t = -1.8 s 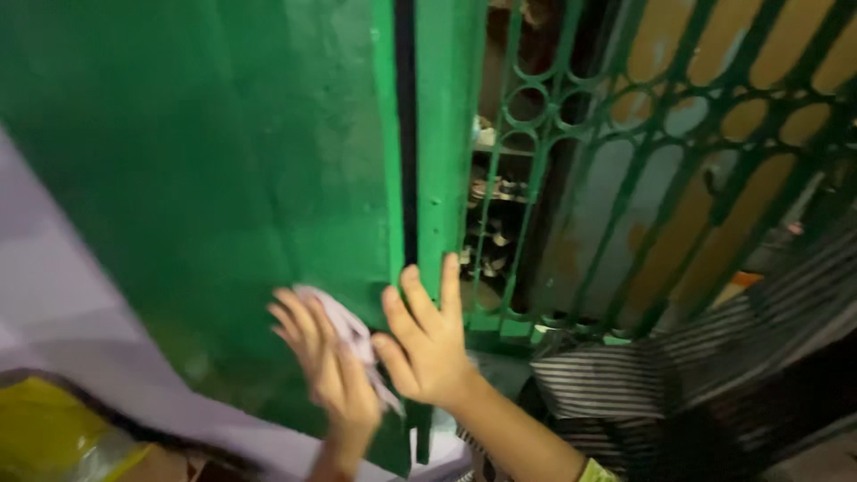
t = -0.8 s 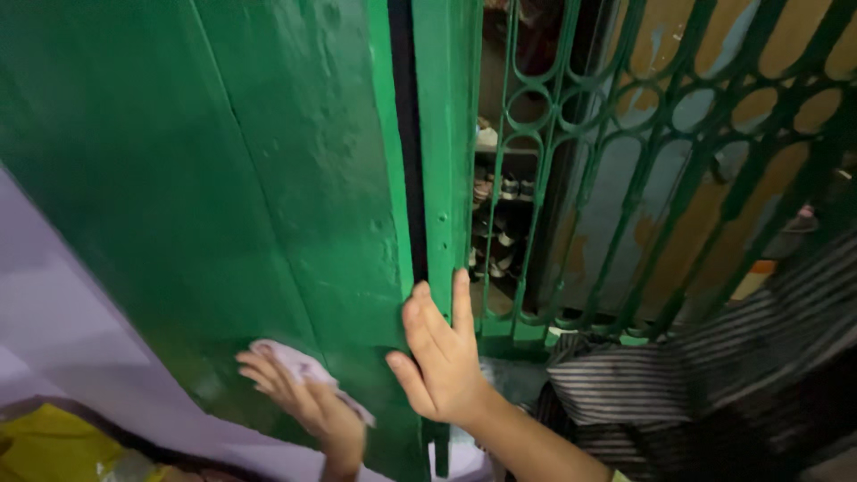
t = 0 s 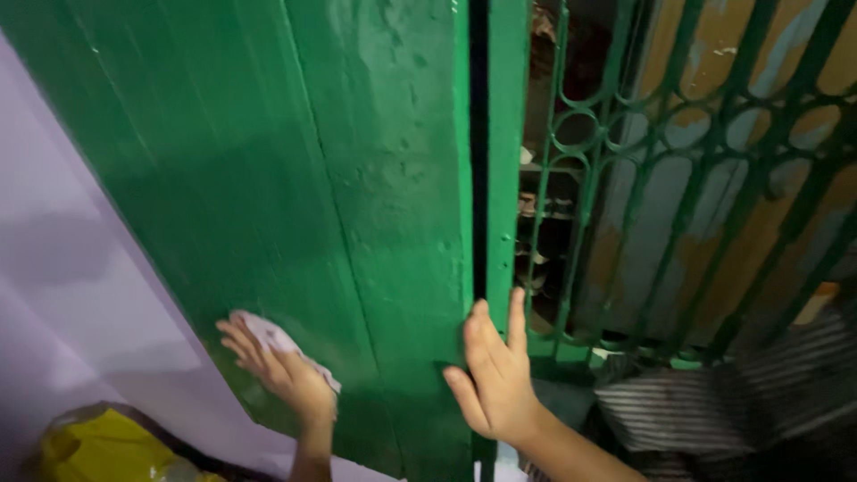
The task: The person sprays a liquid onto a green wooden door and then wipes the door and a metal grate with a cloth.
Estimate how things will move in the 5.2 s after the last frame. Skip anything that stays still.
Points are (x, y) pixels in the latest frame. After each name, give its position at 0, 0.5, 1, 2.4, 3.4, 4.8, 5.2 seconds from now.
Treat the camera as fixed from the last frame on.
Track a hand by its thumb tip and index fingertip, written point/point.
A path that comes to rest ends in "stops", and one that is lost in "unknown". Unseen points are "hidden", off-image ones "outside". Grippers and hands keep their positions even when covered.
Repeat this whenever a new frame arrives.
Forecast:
light purple cloth: (281, 348) (363, 324) (388, 358) (424, 435) (560, 464) (497, 268) (489, 411)
left hand: (275, 339)/(239, 318) (378, 306)/(326, 262) (403, 367)/(370, 318) (420, 460)/(415, 421) (571, 481)/(573, 462) (470, 316)/(445, 276) (462, 325)/(442, 285)
right hand: (450, 368)/(476, 316) (433, 366)/(454, 311) (432, 369)/(452, 313) (440, 402)/(477, 314) (569, 426)/(543, 440) (504, 286)/(506, 258) (485, 430)/(484, 392)

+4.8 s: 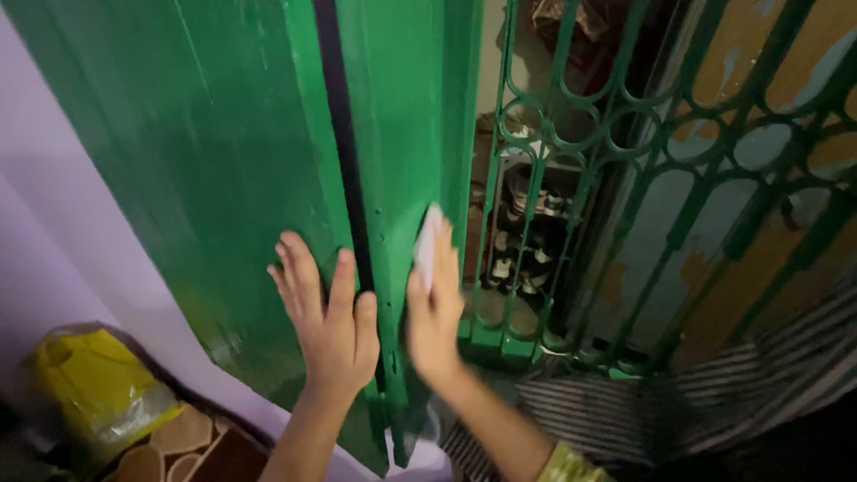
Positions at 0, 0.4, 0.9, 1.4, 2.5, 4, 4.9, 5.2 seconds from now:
light purple cloth: (427, 249) (416, 390) (414, 302) (414, 253) (418, 336) (402, 446) (245, 377) (182, 395)
left hand: (372, 290)/(347, 245) (359, 298)/(341, 254) (360, 301)/(344, 255) (355, 305)/(342, 258) (356, 302)/(336, 260) (352, 318)/(315, 265) (187, 363)/(195, 350) (122, 350)/(145, 330)
right hand: (430, 268)/(439, 241) (408, 408)/(415, 372) (396, 324)/(425, 256) (414, 274)/(436, 215) (412, 327)/(435, 310) (407, 445)/(404, 415) (294, 355)/(289, 339) (258, 369)/(252, 366)

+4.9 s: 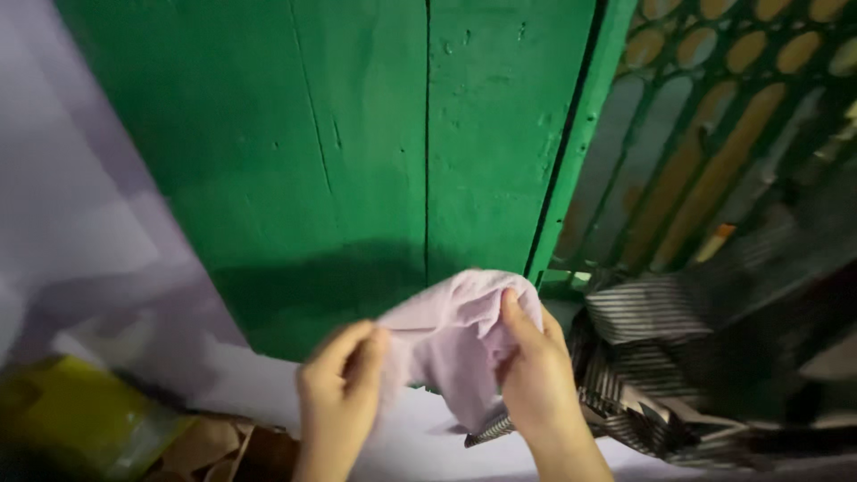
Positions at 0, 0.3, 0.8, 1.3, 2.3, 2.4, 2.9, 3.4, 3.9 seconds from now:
light purple cloth: (455, 335) (418, 363) (404, 399) (361, 393) (397, 370) (393, 385) (393, 343) (396, 372) (387, 386)
left hand: (381, 340)/(374, 328) (345, 335)/(347, 313) (367, 366)/(365, 361) (326, 320)/(335, 321) (298, 333)/(312, 313) (301, 334)/(310, 311) (292, 321)/(275, 276) (373, 370)/(349, 293) (365, 411)/(364, 308)
right hand: (515, 298)/(485, 289) (486, 319)/(464, 321) (426, 324)/(417, 332) (431, 394)/(419, 364) (484, 389)/(480, 379) (492, 375)/(493, 369) (508, 321)/(513, 300) (438, 386)/(442, 325) (442, 388)/(429, 329)

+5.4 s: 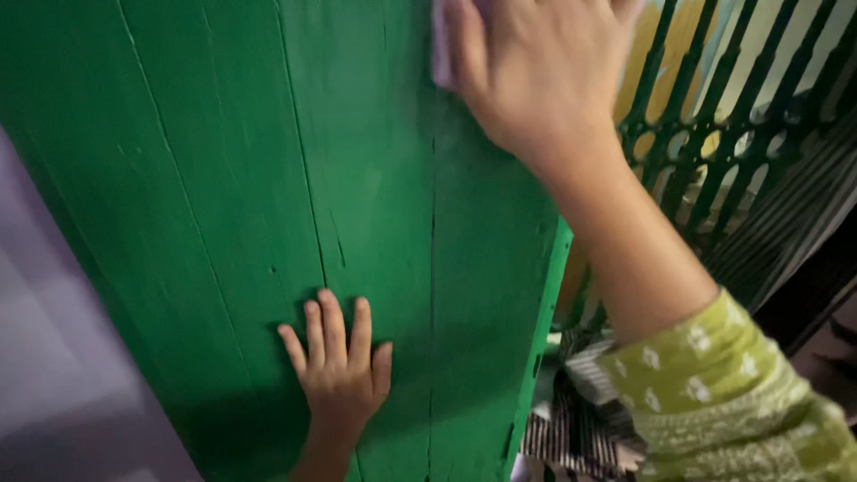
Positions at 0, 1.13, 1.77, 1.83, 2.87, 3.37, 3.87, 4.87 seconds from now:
light purple cloth: (447, 40) (400, 234) (397, 71) (396, 50) outside outside outside outside
left hand: (385, 345)/(359, 303) (381, 359)/(323, 302) (307, 242)/(277, 205) (291, 198)/(259, 151) (289, 1)/outside outside (292, 10)/outside (300, 22)/outside
right hand: (449, 31)/outside (385, 299)/(341, 254) unknown

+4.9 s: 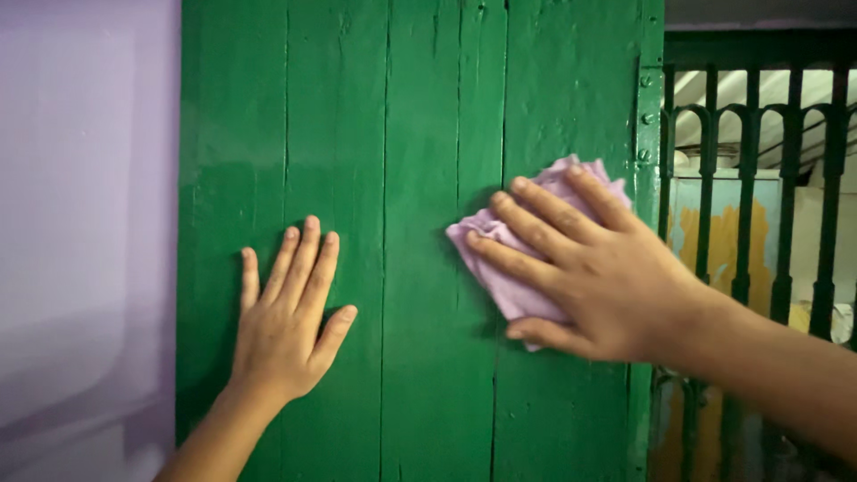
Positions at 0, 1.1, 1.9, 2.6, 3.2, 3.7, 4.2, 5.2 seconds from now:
light purple cloth: (533, 248) (584, 389) outside outside outside outside outside outside
left hand: (351, 306)/(327, 235) (361, 316)/(341, 248) outside outside outside outside outside outside
right hand: (504, 332)/(464, 235) (542, 420)/(596, 357) outside outside outside outside outside outside

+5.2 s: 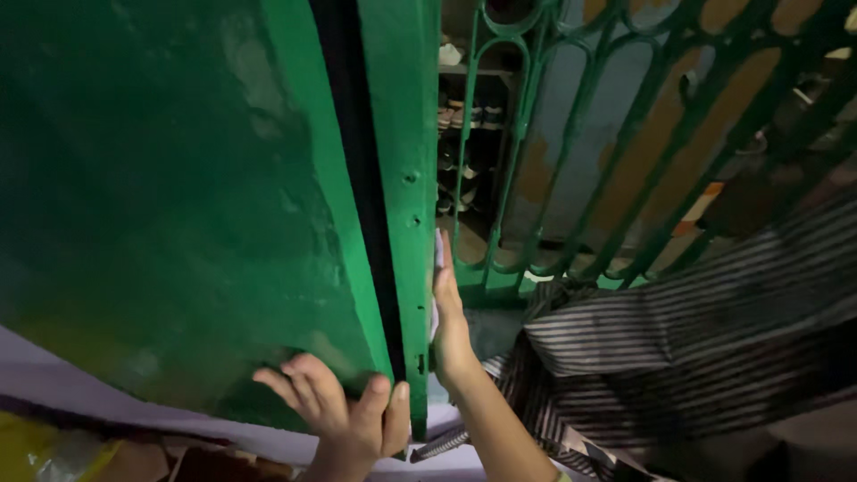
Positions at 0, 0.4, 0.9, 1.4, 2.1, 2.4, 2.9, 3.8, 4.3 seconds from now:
light purple cloth: (437, 284) (438, 337) (437, 286) (426, 400) (455, 418) (504, 319) (428, 362) (403, 245) (440, 275)
left hand: (399, 392)/(380, 371) (395, 392)/(395, 367) (397, 396)/(386, 369) (394, 399)/(380, 367) (397, 401)/(387, 370) (400, 409)/(390, 372) (393, 291)/(355, 214) (406, 329)/(320, 243) (386, 316)/(309, 246)
right hand: (451, 270)/(438, 236) (442, 344)/(435, 315) (448, 285)/(446, 235) (443, 379)/(433, 338) (467, 364)/(446, 371) (528, 300)/(489, 288) (442, 327)/(416, 345) (447, 206)/(464, 143) (456, 226)/(406, 204)

